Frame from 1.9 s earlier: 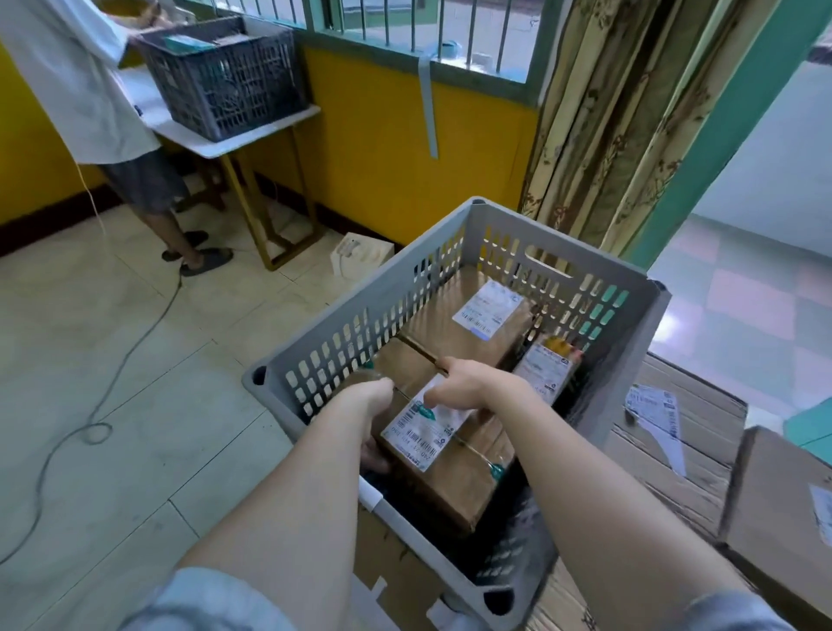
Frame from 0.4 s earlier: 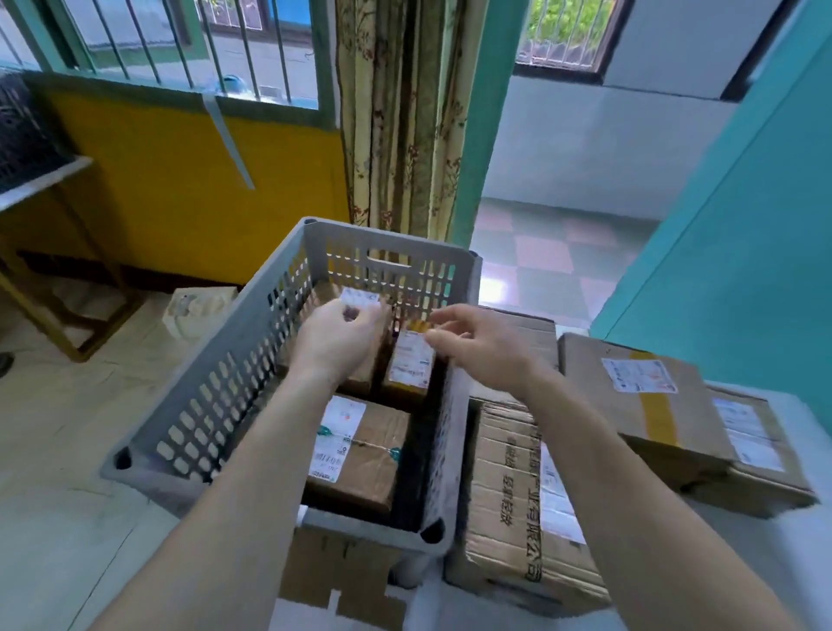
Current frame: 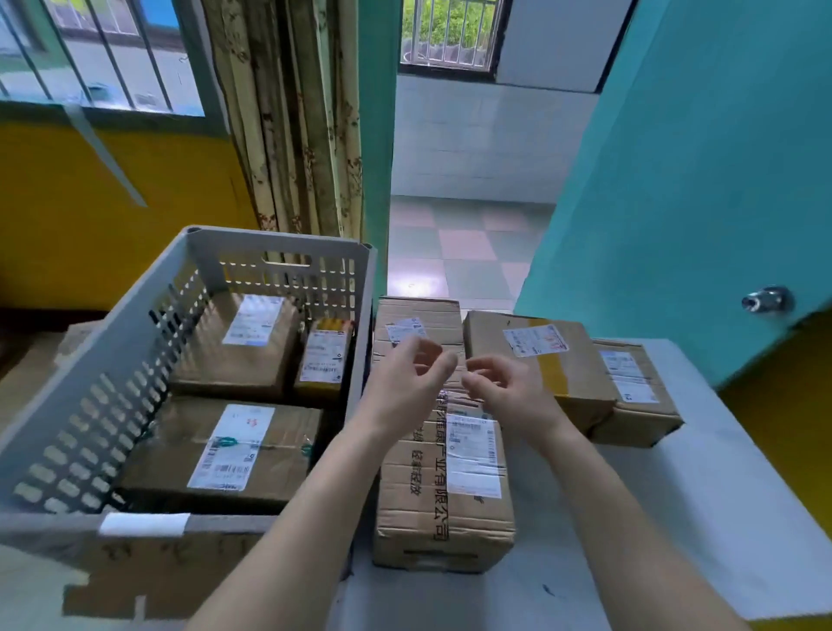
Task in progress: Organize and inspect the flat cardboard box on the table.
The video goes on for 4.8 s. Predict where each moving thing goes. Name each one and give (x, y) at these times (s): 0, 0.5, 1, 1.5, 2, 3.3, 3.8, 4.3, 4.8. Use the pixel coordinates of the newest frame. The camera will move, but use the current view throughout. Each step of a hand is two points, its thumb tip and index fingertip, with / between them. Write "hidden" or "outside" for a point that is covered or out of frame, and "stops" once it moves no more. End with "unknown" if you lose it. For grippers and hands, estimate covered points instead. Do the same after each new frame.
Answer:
flat cardboard box with black Chinese lettering: (445, 475) (456, 475) (482, 483) (477, 488) (474, 489) (479, 493) (494, 502) (497, 489) (499, 501)
left hand: (455, 351)/(447, 353) (425, 458)/(394, 460) (487, 528)/(420, 476) (463, 486)/(417, 493) (447, 431)/(416, 468) (441, 412)/(422, 434) (449, 422)/(433, 449) (445, 422)/(420, 420) (463, 413)/(428, 442)
right hand: (462, 372)/(463, 366) (483, 475)/(490, 452) (511, 520)/(516, 464) (502, 498)/(508, 479) (501, 440)/(509, 464) (521, 414)/(501, 460) (542, 429)/(530, 464) (556, 431)/(546, 462) (540, 412)/(545, 456)

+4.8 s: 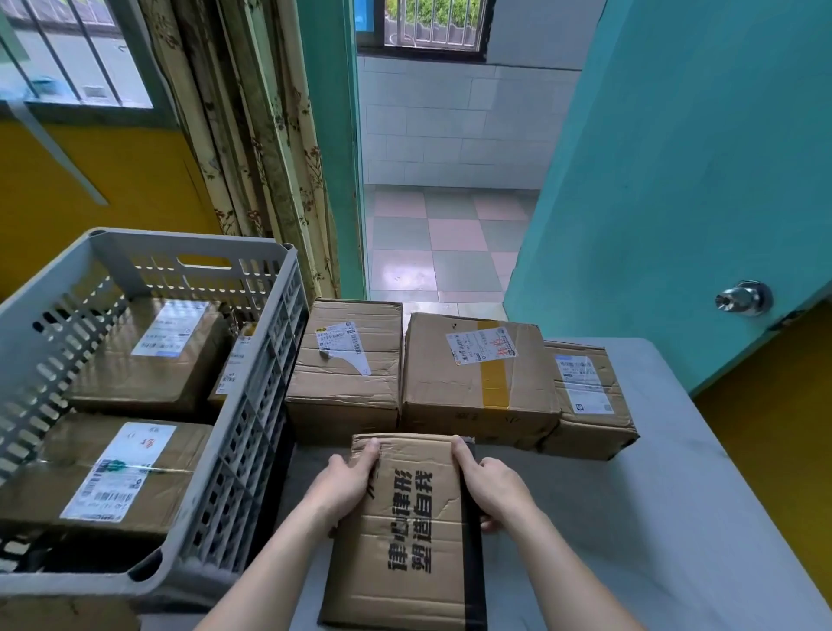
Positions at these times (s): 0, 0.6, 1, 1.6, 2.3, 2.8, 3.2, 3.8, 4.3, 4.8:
flat cardboard box with black Chinese lettering: (407, 531) (409, 530) (410, 531) (408, 537) (407, 547) (401, 513) (408, 528) stops
left hand: (375, 432)/(348, 460) (384, 460)/(363, 471) (388, 482)/(359, 472) (392, 553)/(354, 499) (388, 573)/(353, 524) (341, 518)/(338, 495) (389, 555)/(352, 514) (384, 505)/(342, 517) (376, 461)/(347, 485) (384, 434)/(350, 458)
right hand: (459, 430)/(470, 477) (450, 443)/(467, 477) (442, 488)/(461, 488) (435, 553)/(445, 535) (454, 570)/(458, 541) (441, 548)/(493, 512) (428, 566)/(457, 533) (434, 513)/(463, 525) (447, 462)/(473, 515) (453, 432)/(469, 483)

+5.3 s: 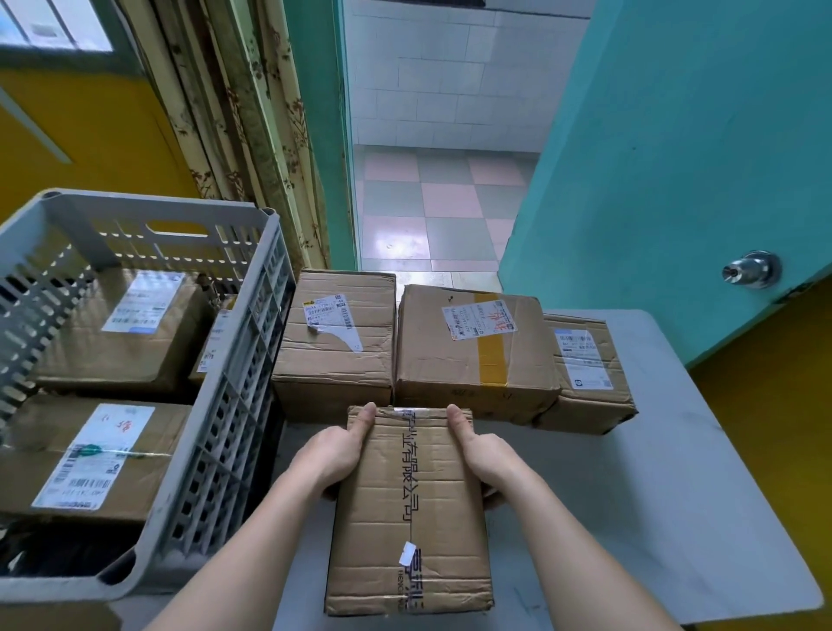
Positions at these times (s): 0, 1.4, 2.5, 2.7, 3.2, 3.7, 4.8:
left hand: (373, 398)/(354, 451) (366, 423)/(340, 447) (381, 471)/(360, 470) (382, 478)/(363, 473) (388, 517)/(361, 480) (386, 545)/(356, 505) (357, 534)/(350, 494)
right hand: (453, 398)/(460, 453) (457, 422)/(469, 476) (448, 478)/(456, 483) (443, 485)/(450, 486) (446, 511)/(452, 506) (439, 559)/(451, 533) (452, 552)/(484, 504)

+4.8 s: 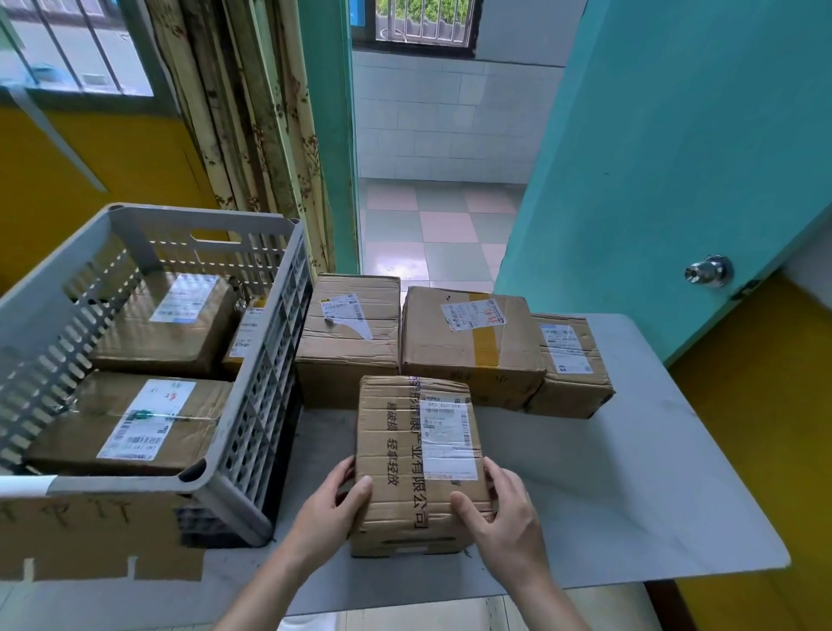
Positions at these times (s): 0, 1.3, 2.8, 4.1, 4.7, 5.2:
flat cardboard box with black Chinese lettering: (419, 462) (418, 468) (421, 469) (421, 482) (415, 457) (414, 457)
left hand: (372, 472)/(364, 452) (388, 383)/(370, 422) (398, 435)/(369, 410) (395, 487)/(374, 439) (386, 463)/(365, 429) (384, 458)/(366, 448)
right hand: (451, 492)/(478, 458) (451, 386)/(468, 420) (452, 437)/(465, 425) (455, 489)/(470, 457) (456, 455)/(471, 433) (455, 474)/(469, 465)

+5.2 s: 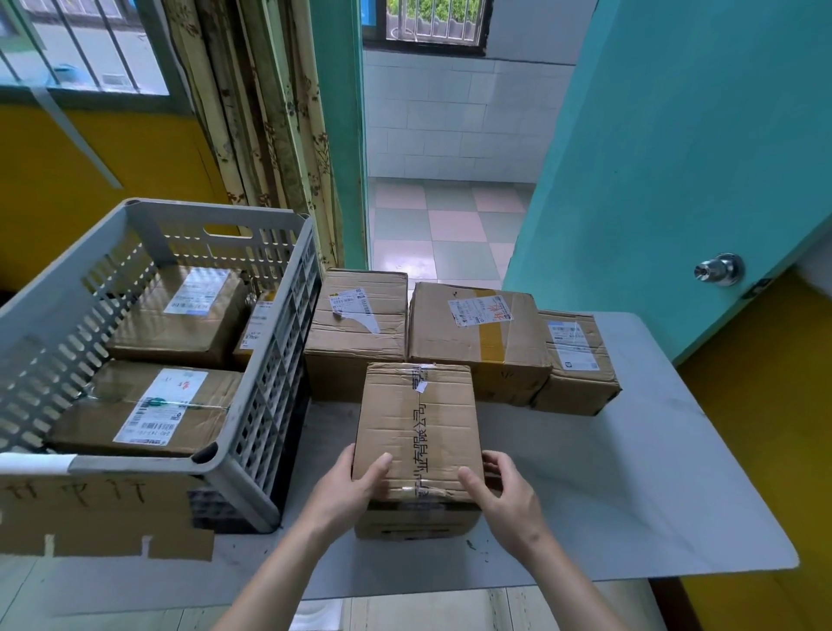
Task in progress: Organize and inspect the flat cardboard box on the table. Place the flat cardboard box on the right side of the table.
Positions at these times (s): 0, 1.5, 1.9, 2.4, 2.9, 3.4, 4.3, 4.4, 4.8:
flat cardboard box with black Chinese lettering: (419, 448) (418, 468) (420, 468) (420, 467) (423, 467) (426, 461) (424, 479) (429, 476) (531, 460)
left hand: (389, 448)/(372, 439) (394, 399)/(376, 413) (399, 419)/(372, 412) (404, 454)/(366, 415) (403, 496)/(364, 439) (379, 421)/(372, 423) (383, 455)/(372, 444) (387, 453)/(380, 440) (489, 425)/(479, 412)
right hand: (459, 465)/(474, 457) (448, 390)/(473, 417) (448, 408)/(465, 419) (444, 446)/(463, 434) (443, 498)/(473, 453) (462, 475)/(473, 450) (455, 454)/(475, 439) (456, 461)/(481, 440) (570, 446)/(588, 425)

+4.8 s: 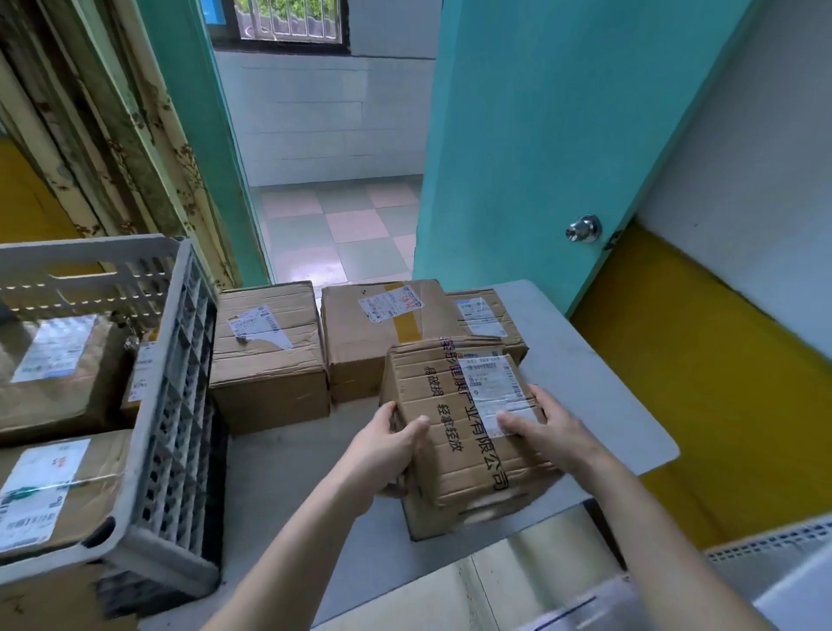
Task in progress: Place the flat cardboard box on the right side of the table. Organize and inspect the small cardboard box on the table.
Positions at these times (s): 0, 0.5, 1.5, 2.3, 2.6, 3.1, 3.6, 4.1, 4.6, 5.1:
flat cardboard box with black Chinese lettering: (468, 432) (599, 386) (631, 401) (636, 396) stops
small cardboard box with white label: (486, 321) (486, 321) (486, 321) (493, 322) (484, 320) (493, 332) (502, 310) (467, 293) (369, 389) (367, 464)
left hand: (421, 410)/(410, 401) (589, 366)/(571, 369) (624, 377)/(599, 380) (525, 327)/(499, 324) (516, 328)/(481, 322) (501, 338)/(480, 335) (501, 319)/(492, 316) (456, 301)/(440, 299) (351, 406)/(319, 395) (355, 491)/(328, 460)
right hand: (497, 410)/(509, 387) (639, 365)/(647, 345) (664, 373)/(671, 366) (532, 302)/(543, 293) (511, 321)/(520, 313) (518, 321)/(528, 326) (527, 306)/(539, 305) (502, 289)/(509, 279) (398, 389)/(408, 367) (393, 469)/(393, 446)

